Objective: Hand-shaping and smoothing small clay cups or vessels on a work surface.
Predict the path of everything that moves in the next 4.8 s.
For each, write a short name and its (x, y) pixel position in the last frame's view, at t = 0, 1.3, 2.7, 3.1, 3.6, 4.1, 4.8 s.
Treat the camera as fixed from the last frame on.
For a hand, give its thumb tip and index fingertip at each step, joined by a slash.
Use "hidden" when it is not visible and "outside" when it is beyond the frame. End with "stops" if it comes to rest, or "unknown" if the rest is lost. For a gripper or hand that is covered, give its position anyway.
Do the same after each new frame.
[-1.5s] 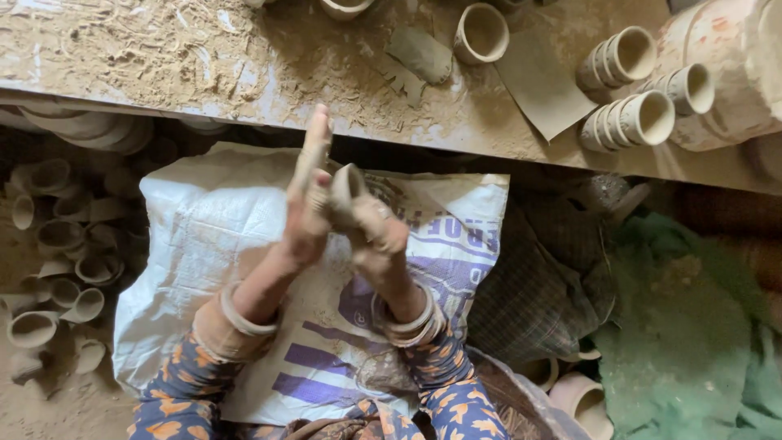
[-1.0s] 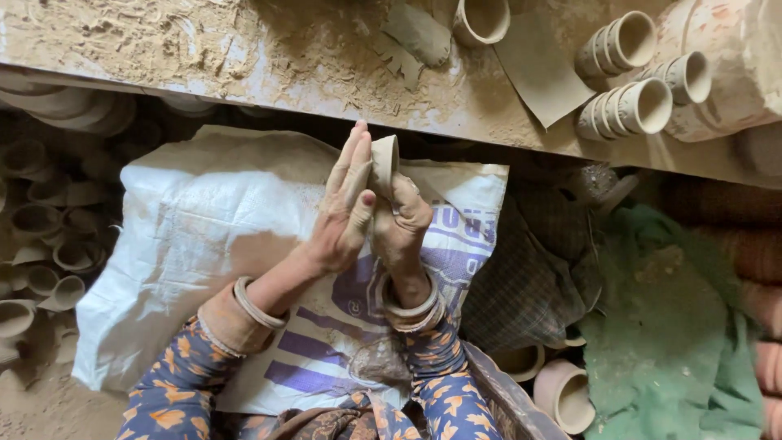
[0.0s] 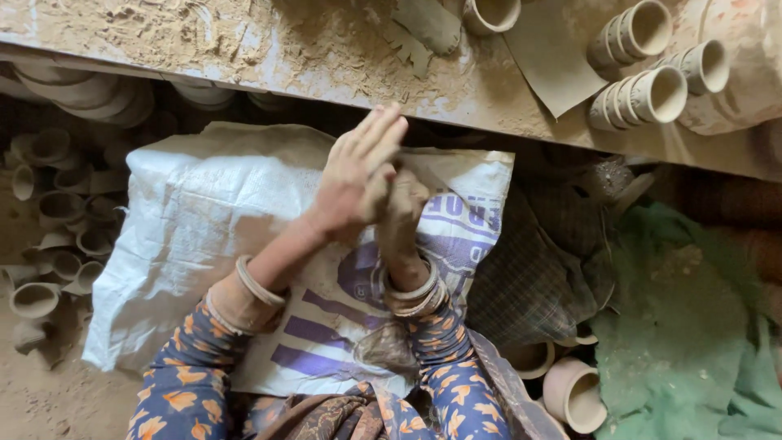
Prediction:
small patterned clay cup: (386, 183) (396, 208) (396, 200) (400, 206) (398, 203) (390, 201) (392, 206)
left hand: (390, 178)/(396, 126) (392, 169)/(393, 123) (356, 231)/(358, 188) (388, 250)/(396, 209) (390, 233)/(399, 204) (393, 231)/(403, 203) (421, 239)/(422, 192)
right hand: (388, 176)/(380, 168) (421, 175)/(404, 182) (418, 167)/(406, 178) (416, 170)/(398, 180) (416, 172)/(402, 180) (412, 171)/(403, 184) (415, 175)/(395, 181)

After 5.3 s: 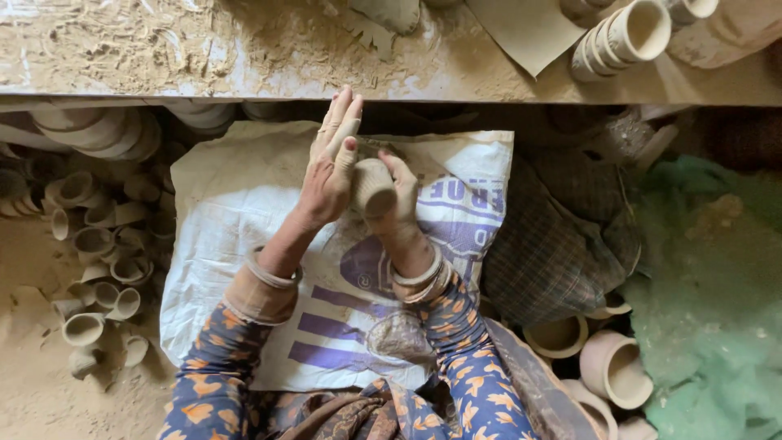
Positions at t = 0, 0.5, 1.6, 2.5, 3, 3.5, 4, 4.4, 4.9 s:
small patterned clay cup: (373, 187) (328, 167) hidden (295, 190) (325, 185) (323, 179) (293, 210) (312, 187) (316, 180)
left hand: (356, 147)/(361, 102) (280, 172)/(299, 135) (330, 191)/(326, 153) (270, 157)/(297, 139) (323, 210)/(297, 159) (310, 196)/(304, 154) (274, 185)/(299, 163) (306, 204)/(291, 162) (295, 203)/(284, 154)
right hand: (390, 151)/(367, 151) (363, 168)/(333, 151) (331, 190)/(320, 180) (324, 215)/(303, 199) (326, 204)/(316, 190) (320, 210)/(312, 202) (308, 231)/(295, 225) (311, 212)/(302, 190) (316, 207)/(307, 196)

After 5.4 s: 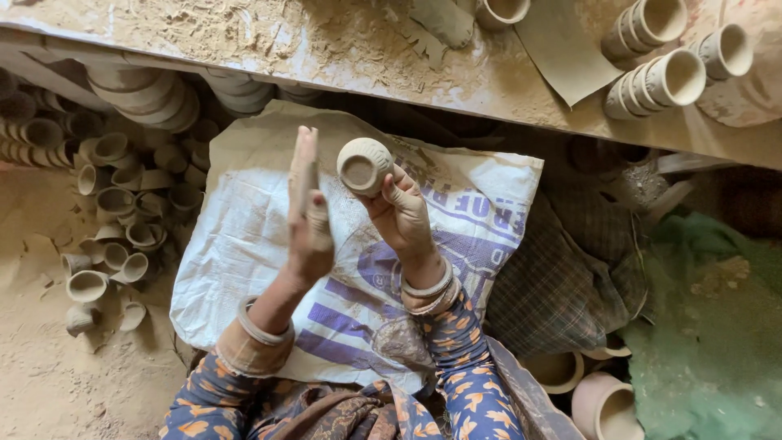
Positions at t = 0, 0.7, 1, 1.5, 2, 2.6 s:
small patterned clay cup: (364, 166) (337, 180) (354, 172) (360, 183) (327, 193) (317, 193)
left hand: (316, 190)/(312, 136) (312, 135)/(333, 110) (319, 166)/(333, 124) (353, 194)/(346, 151) (311, 159)/(327, 148) (289, 153)/(332, 141)
right hand: (389, 178)/(370, 160) (350, 211)/(342, 188) (359, 202)/(358, 185) (359, 196)/(352, 182) (336, 222)/(323, 212) (310, 209)/(340, 157)

